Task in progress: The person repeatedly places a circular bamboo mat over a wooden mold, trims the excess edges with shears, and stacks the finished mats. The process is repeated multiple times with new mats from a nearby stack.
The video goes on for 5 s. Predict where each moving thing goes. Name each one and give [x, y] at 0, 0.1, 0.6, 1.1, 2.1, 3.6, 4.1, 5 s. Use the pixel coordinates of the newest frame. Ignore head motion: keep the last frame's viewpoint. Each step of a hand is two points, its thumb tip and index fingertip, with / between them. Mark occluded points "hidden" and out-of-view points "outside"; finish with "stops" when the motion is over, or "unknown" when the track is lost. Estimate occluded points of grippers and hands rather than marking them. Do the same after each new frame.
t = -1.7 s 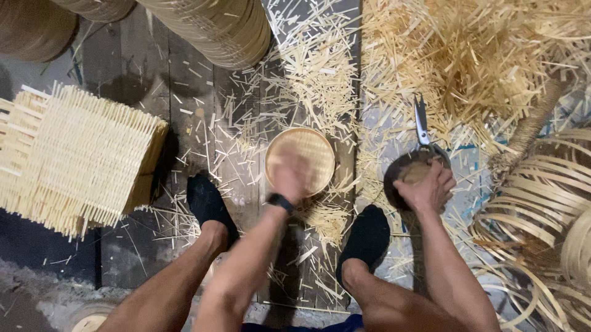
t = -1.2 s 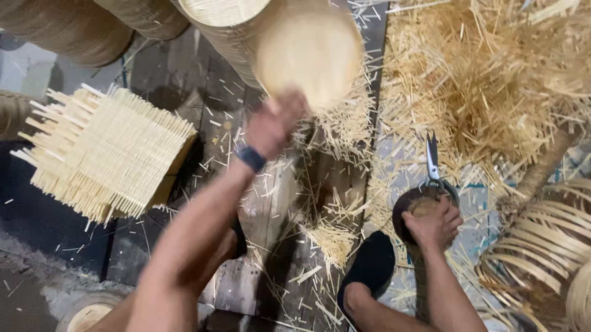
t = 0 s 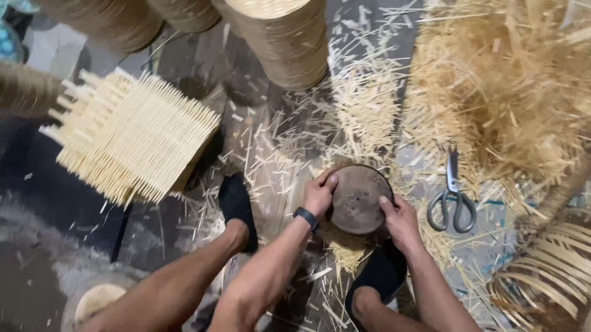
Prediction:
woven bamboo mat: [148, 136] [148, 136] [161, 122] [349, 196] [355, 196] stops
thin bamboo hoop: hidden hidden hidden hidden hidden [359, 204] [354, 193] [355, 196]
left hand: [336, 176]/[334, 168] [327, 175]/[325, 168] [196, 143]/[197, 138] [335, 239]/[334, 214] [295, 172]/[281, 162] [320, 149]/[323, 163] [321, 183]/[316, 177] [321, 185]/[317, 180]
right hand: [385, 198]/[379, 194] [371, 198]/[369, 198] [391, 204]/[385, 206] [375, 210]/[378, 205] outside [411, 188]/[411, 184] [392, 193]/[394, 188] [392, 198]/[396, 194]

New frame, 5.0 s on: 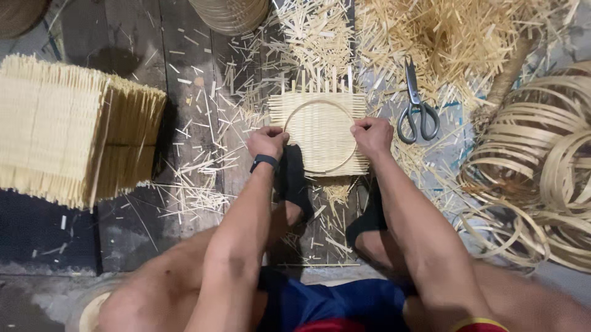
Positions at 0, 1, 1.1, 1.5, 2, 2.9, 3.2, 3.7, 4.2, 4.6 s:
metal shears: [416, 106] [416, 106] [416, 106] [416, 106] [416, 106] [416, 106] [416, 106] [410, 111] [407, 133] [367, 128]
woven bamboo mat: [319, 134] [328, 125] [329, 126] [330, 127] [320, 141] [322, 142] [332, 130] [320, 112] [355, 123] [351, 148]
thin bamboo hoop: [320, 136] [327, 132] [328, 133] [327, 135] [320, 141] [322, 142] [332, 130] hidden hidden hidden
left hand: [285, 134]/[279, 131] [315, 101]/[315, 101] [315, 102]/[314, 102] [315, 103]/[313, 103] [313, 102]/[310, 107] [296, 115]/[287, 111] [324, 120]/[320, 98] [304, 146]/[300, 133] [338, 151]/[330, 111] [338, 150]/[311, 116]
right hand: [355, 128]/[358, 124] [304, 172]/[302, 141] [305, 175]/[304, 146] [304, 166]/[303, 144] [331, 103]/[330, 105] [323, 87]/[325, 84] [448, 110]/[457, 102] [404, 138]/[419, 126] [394, 151]/[407, 149] [372, 140]/[385, 127]

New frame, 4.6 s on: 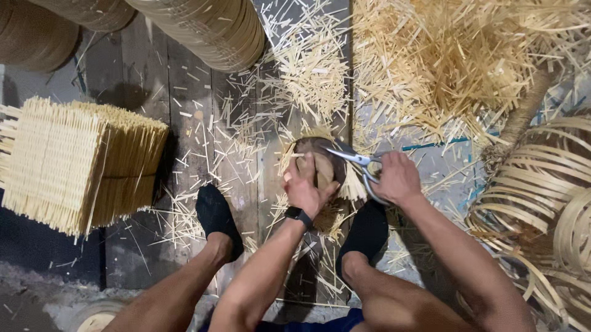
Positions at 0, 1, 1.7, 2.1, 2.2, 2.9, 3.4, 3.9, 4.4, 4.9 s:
round dark wooden mold: [319, 166] [322, 173] [324, 169] [323, 174] [322, 171] [320, 169] [325, 174] [323, 174] [324, 176] [328, 184]
metal shears: [366, 164] [375, 159] [364, 155] [371, 159] [376, 160] [365, 156] [366, 157] [374, 161] [398, 151] [426, 146]
woven bamboo mat: [349, 183] [330, 204] [321, 145] [318, 146] [315, 145] [293, 142] [325, 142] hidden hidden hidden
left hand: [333, 187]/[305, 153] [312, 199]/[330, 160] [328, 191]/[313, 153] [319, 198]/[325, 156] [324, 198]/[325, 155] [334, 190]/[304, 152] [322, 203]/[320, 153] [333, 198]/[325, 156] [327, 206]/[338, 163] [343, 154]/[335, 147]
right hand: [371, 176]/[387, 163] [381, 166]/[392, 157] [382, 170]/[394, 156] [388, 163]/[392, 154] [388, 165]/[394, 156] [380, 168]/[390, 163] [381, 165]/[389, 153] [380, 167]/[391, 160] [400, 163]/[411, 160] [354, 179]/[357, 176]

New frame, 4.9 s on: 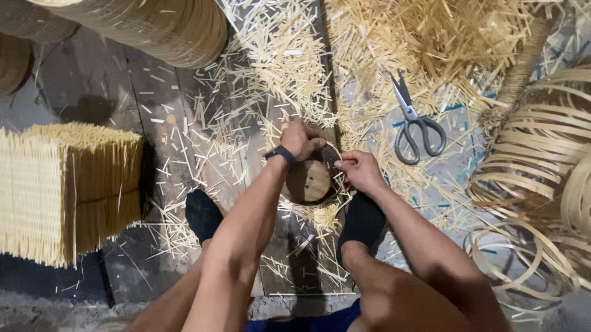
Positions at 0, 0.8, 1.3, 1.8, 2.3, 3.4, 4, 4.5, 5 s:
round dark wooden mold: [311, 175] [309, 176] [306, 171] [300, 165] [312, 165] [403, 161] [402, 160] [345, 157] [296, 161]
woven bamboo mat: hidden hidden hidden hidden [295, 153] outside outside outside outside
thin bamboo hoop: [311, 171] [308, 176] [305, 172] [297, 168] [305, 165] outside outside outside outside
left hand: [322, 142]/[315, 135] [279, 168]/[273, 166] [282, 185]/[288, 181] [283, 185]/[284, 186] [273, 152]/[280, 148] [156, 43]/[169, 6] outside [289, 132]/[277, 125] [179, 144]/[166, 130]
right hand: [338, 166]/[341, 163] [340, 178]/[340, 176] [334, 184]/[334, 188] [327, 177]/[333, 174] [319, 175]/[332, 152] [389, 166]/[424, 144] [390, 167]/[423, 144] [385, 142]/[361, 134] [329, 164]/[327, 160]

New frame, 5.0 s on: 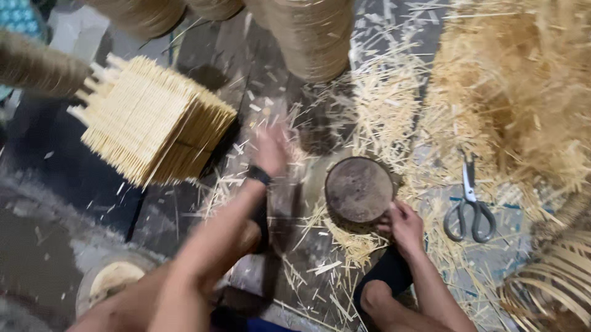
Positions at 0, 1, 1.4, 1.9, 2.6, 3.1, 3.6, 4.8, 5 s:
woven bamboo mat: [137, 120] [174, 114] [306, 150] [368, 191] [375, 197] stops
thin bamboo hoop: hidden hidden hidden hidden outside [582, 330] [423, 306] [394, 216] [395, 216]
left hand: [276, 136]/[271, 121] [189, 119]/[195, 115] [307, 192]/[313, 182] [333, 186]/[322, 176] [312, 164]/[298, 148] [370, 190]/[369, 176] [395, 215]/[403, 223] [373, 148]/[360, 164] [368, 146]/[352, 157]
right hand: [392, 209]/[389, 204] [403, 223]/[394, 224] [425, 212]/[405, 207] [400, 211]/[402, 207] outside outside [437, 240]/[453, 236] [470, 191]/[451, 210] [463, 193]/[460, 213]

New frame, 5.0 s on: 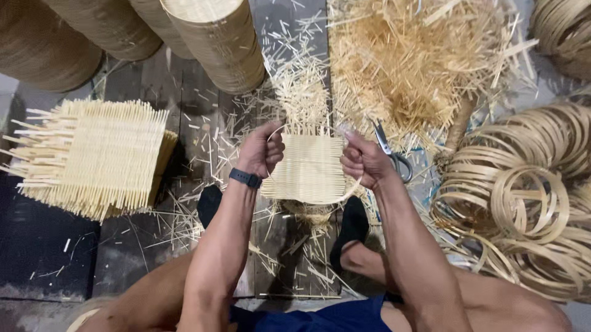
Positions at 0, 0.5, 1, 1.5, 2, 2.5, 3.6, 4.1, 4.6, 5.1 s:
woven bamboo mat: [307, 168] [307, 168] [307, 168] [307, 168] [307, 168] [307, 168] [302, 156] [306, 163] [305, 163] [300, 172]
thin bamboo hoop: [314, 168] [306, 167] [303, 169] [302, 170] [303, 175] [301, 171] [305, 161] [307, 167] [305, 166] [300, 174]
left hand: [279, 122]/[270, 134] [264, 139]/[265, 155] [271, 165]/[269, 161] [271, 169]/[266, 167] [270, 174]/[263, 182] [270, 172]/[265, 168] [290, 139]/[286, 133] [299, 136]/[298, 139] [298, 136]/[297, 139] [294, 140]/[292, 146]
right hand: [349, 135]/[353, 150] [351, 129]/[351, 149] [334, 164]/[334, 159] [331, 166]/[332, 162] [331, 170]/[332, 173] [329, 168]/[331, 164] [299, 181]/[308, 153] [290, 202]/[290, 176] [295, 161]/[298, 144] [316, 139]/[311, 138]

